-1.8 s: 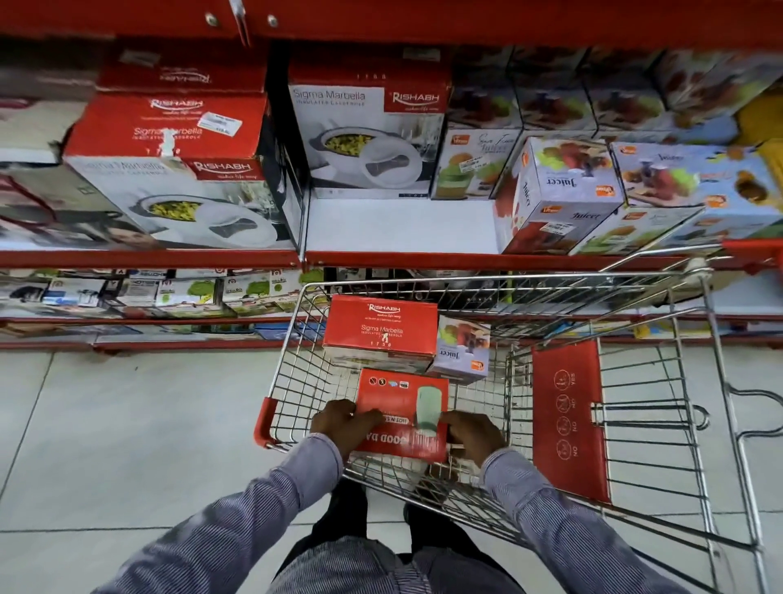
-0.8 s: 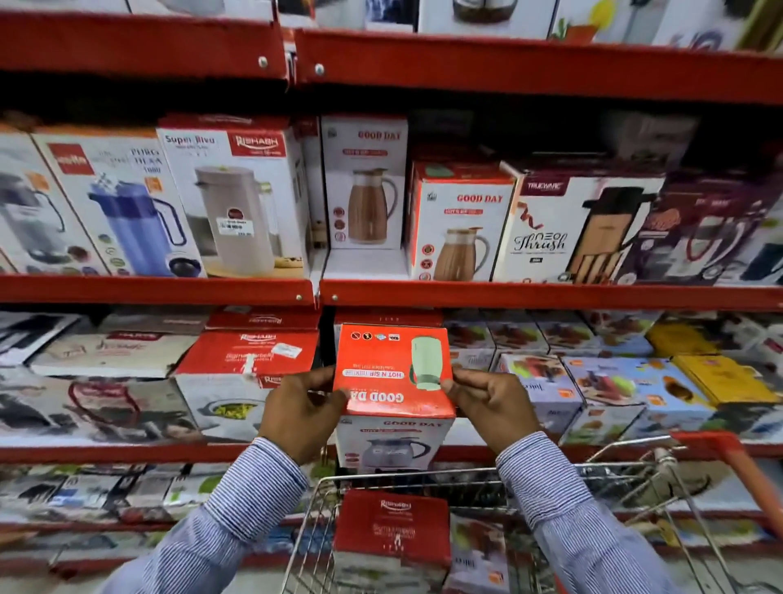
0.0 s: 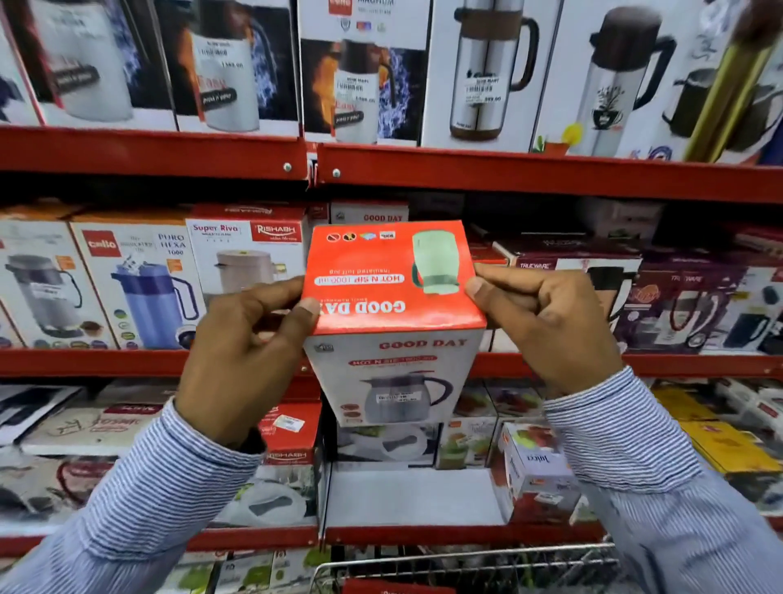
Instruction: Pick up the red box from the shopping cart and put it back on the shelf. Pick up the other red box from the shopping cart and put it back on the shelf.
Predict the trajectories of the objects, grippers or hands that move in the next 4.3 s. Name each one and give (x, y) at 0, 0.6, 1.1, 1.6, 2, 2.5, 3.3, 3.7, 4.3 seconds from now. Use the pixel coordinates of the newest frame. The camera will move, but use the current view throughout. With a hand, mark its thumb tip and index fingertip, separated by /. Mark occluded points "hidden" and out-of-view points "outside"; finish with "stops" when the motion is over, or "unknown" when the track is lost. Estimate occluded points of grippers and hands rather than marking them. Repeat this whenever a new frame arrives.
red and white Good Day flask box: (391, 318) (356, 275) (359, 270) (368, 280) stops
red Rishabh casserole box: (398, 587) (398, 587) (398, 587) (398, 587) (398, 587) (398, 587) outside outside (408, 474)
left hand: (314, 302)/(332, 274) (270, 253)/(285, 215) (288, 260)/(291, 230) (335, 250)/(322, 226) (368, 271)/(337, 228) (406, 467)/(393, 394) outside outside (353, 480)/(336, 475)
right hand: (474, 285)/(471, 265) (429, 248)/(433, 224) (417, 251)/(421, 231) (407, 255)/(407, 224) (391, 279)/(417, 229) (457, 443)/(475, 383) outside outside (480, 468)/(480, 457)

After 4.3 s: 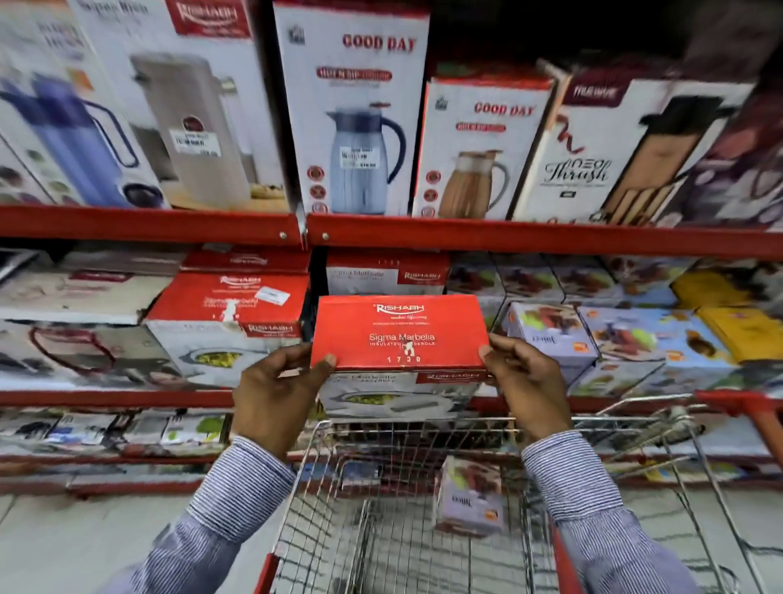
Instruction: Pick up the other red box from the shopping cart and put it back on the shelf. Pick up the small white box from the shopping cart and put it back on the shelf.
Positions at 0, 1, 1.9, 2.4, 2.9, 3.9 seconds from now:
red Rishabh casserole box: (399, 353) (382, 325) stops
small white juicer box: (470, 496) (470, 496) (480, 486) (486, 487) (511, 423) (502, 338)
left hand: (336, 356)/(319, 350) (359, 337)/(325, 318) (474, 490)/(466, 498) (490, 484)/(485, 490) (473, 417)/(466, 409) (463, 365)/(458, 339)
right hand: (482, 349)/(483, 337) (449, 324)/(450, 300) (511, 503)/(507, 501) (508, 498)/(495, 499) (538, 422)/(534, 425) (535, 346)/(531, 333)

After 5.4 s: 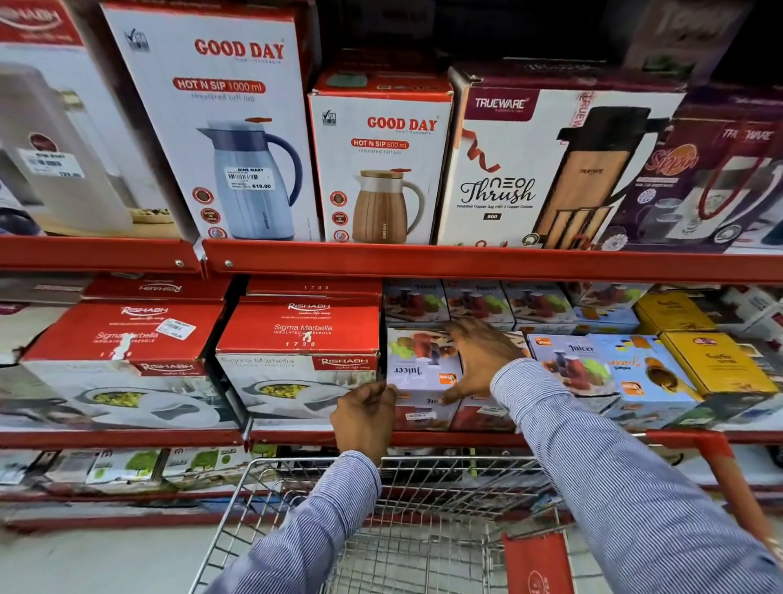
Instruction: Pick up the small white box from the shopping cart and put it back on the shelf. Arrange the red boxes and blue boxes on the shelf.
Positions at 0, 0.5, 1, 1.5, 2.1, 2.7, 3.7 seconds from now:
red and white Good Day flask box: (226, 125) (226, 125) (226, 125) (226, 125) (226, 125) (226, 125) (209, 126)
red Rishabh casserole box: (302, 363) (302, 363) (302, 363) (283, 368) (262, 376) (102, 404) (102, 404)
left hand: (393, 385)/(389, 383) (394, 389)/(388, 384) (243, 392)/(230, 379) (261, 405)/(229, 379) (255, 413)/(227, 383) (212, 313)/(195, 284) (183, 169)/(143, 126)
right hand: (440, 404)/(446, 326) (442, 403)/(448, 324) (354, 387)/(390, 344) (349, 395)/(350, 359) (349, 393)/(354, 365) (307, 301)/(331, 260) (242, 95)/(259, 39)

